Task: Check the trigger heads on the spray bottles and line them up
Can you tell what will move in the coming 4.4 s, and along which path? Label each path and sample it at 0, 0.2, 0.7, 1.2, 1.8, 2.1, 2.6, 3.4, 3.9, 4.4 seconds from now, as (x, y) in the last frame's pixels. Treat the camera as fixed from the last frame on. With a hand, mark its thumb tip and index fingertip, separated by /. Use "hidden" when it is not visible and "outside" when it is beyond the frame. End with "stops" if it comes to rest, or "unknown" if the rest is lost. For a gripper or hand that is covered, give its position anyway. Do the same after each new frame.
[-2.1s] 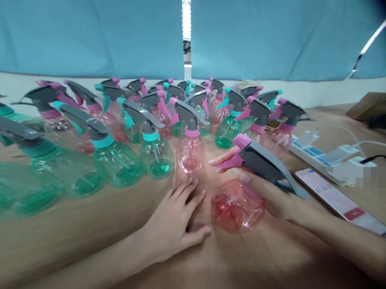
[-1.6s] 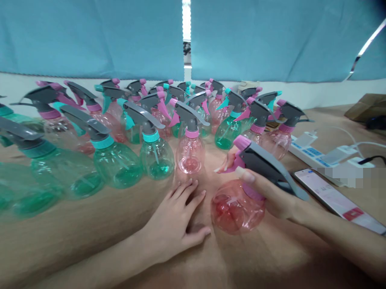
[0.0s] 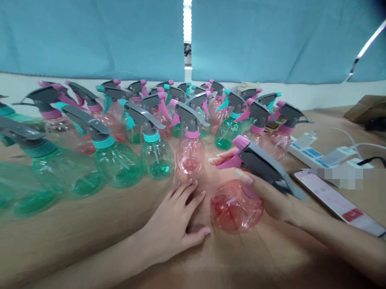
right hand: (235, 174)/(228, 189) (236, 173)/(228, 188) (233, 174)/(230, 187) (238, 175)/(225, 185) (239, 174)/(230, 179) (237, 173)/(230, 183) (235, 172)/(227, 179) (236, 173)/(228, 178) (232, 174)/(227, 180) (232, 172)/(233, 183)

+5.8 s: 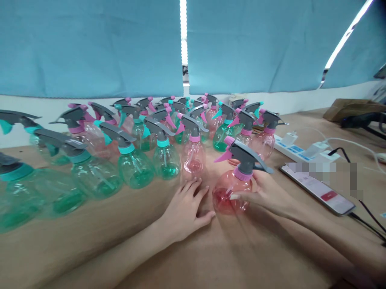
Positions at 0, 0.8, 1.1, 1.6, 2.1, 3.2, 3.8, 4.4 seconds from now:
pink spray bottle with grey trigger head: (238, 182) (236, 171) (227, 154) (221, 147) (219, 146) (227, 161) (233, 182) (232, 182)
right hand: (228, 193)/(229, 179) (230, 188)/(238, 170) (221, 167)/(230, 147) (219, 156)/(223, 141) (216, 154)/(223, 143) (219, 146)/(218, 132) (229, 171)/(237, 168) (230, 173)/(230, 169)

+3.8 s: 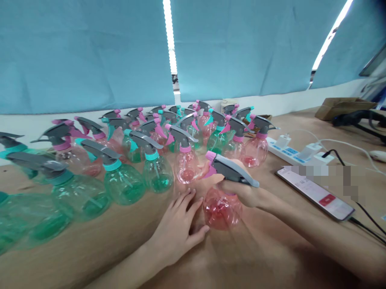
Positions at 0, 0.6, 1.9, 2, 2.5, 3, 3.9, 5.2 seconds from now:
pink spray bottle with grey trigger head: (226, 197) (224, 197) (226, 194) (226, 193) (223, 163) (213, 154) stops
pink spray bottle with grey trigger head: (236, 145) (236, 145) (236, 145) (236, 145) (236, 145) (236, 145) (236, 145) (261, 230)
left hand: (205, 228)/(202, 205) (205, 227)/(203, 203) (207, 223)/(203, 204) (206, 223)/(204, 204) (206, 225)/(207, 206) (208, 220)/(212, 204) (216, 211)/(224, 200) (269, 261)/(253, 200)
right hand: (221, 185)/(228, 183) (221, 187)/(221, 185) (219, 212)/(223, 192) (219, 210)/(226, 193) (218, 172)/(225, 158) (210, 159)/(214, 149) (237, 149)/(246, 139) (249, 236)/(252, 213)

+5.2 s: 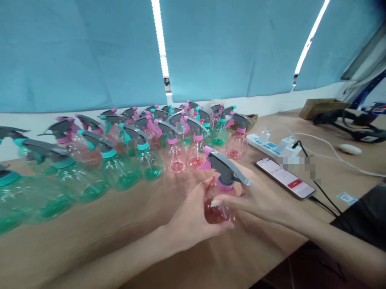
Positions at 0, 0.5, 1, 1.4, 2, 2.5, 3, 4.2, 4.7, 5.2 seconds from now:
pink spray bottle with grey trigger head: (222, 197) (212, 193) (183, 173) (182, 171) (184, 169) (183, 166) (179, 167) (177, 169) (175, 169) (179, 171)
left hand: (232, 224)/(223, 180) (227, 227)/(218, 181) (183, 219)/(183, 188) (182, 214)/(184, 191) stops
right hand: (209, 198)/(215, 184) (200, 175)/(210, 176) (183, 161)/(186, 165) (188, 164)/(195, 170) (191, 162)/(194, 168) (190, 164)/(197, 170) (187, 163)/(186, 167) (187, 165)/(189, 171) (185, 163)/(186, 166) (190, 164)/(197, 175)

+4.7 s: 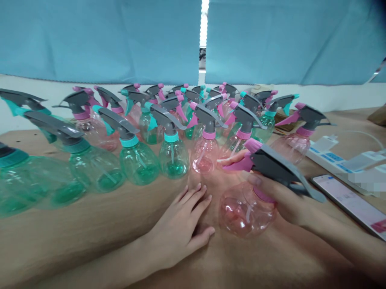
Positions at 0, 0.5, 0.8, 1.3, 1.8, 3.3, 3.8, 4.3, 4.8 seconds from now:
right hand: (242, 174)/(237, 176) (244, 174)/(250, 191) (243, 173)/(249, 190) (247, 170)/(260, 188) (245, 173)/(252, 188) (242, 172)/(239, 182) (242, 173)/(246, 188) (244, 173)/(253, 186) unknown

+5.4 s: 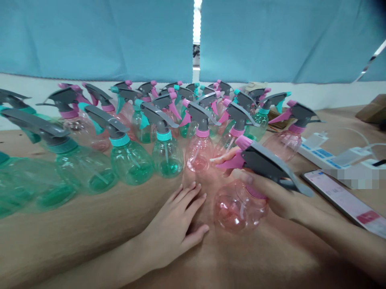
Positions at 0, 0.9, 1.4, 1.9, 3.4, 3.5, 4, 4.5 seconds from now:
right hand: (235, 171)/(231, 181) (231, 174)/(239, 187) (232, 172)/(234, 182) (233, 172)/(239, 187) (236, 173)/(245, 182) (234, 173)/(242, 182) (233, 174)/(236, 183) (233, 172)/(238, 181)

